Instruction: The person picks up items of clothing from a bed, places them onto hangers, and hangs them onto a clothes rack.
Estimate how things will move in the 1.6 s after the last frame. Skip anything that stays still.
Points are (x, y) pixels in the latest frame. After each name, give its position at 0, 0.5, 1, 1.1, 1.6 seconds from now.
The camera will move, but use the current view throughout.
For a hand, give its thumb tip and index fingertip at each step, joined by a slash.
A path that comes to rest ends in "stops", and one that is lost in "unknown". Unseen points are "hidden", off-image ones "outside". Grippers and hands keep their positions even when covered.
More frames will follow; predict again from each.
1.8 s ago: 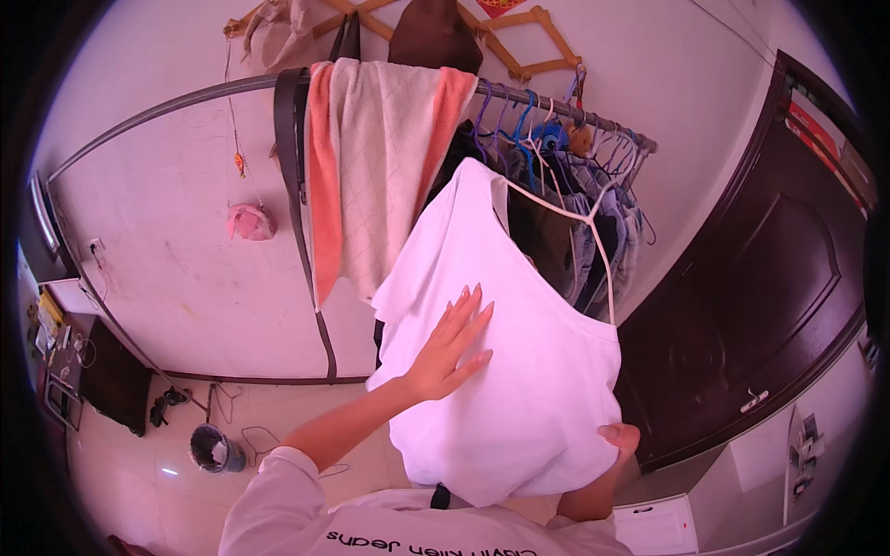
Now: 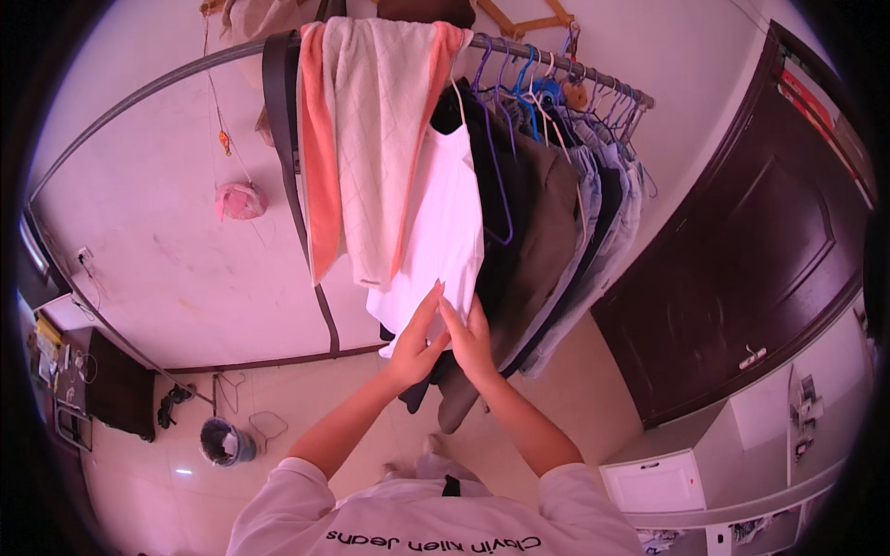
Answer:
white T-shirt on a white hanger: (442, 236) (428, 263) stops
left hand: (447, 334)/(440, 290) (434, 427)/(435, 400) (435, 479)/(431, 474) (429, 496)/(425, 492) outside
right hand: (446, 302)/(449, 289) (426, 407)/(427, 402) (450, 452)/(452, 447) (450, 461)/(452, 457) (413, 539)/(414, 530)

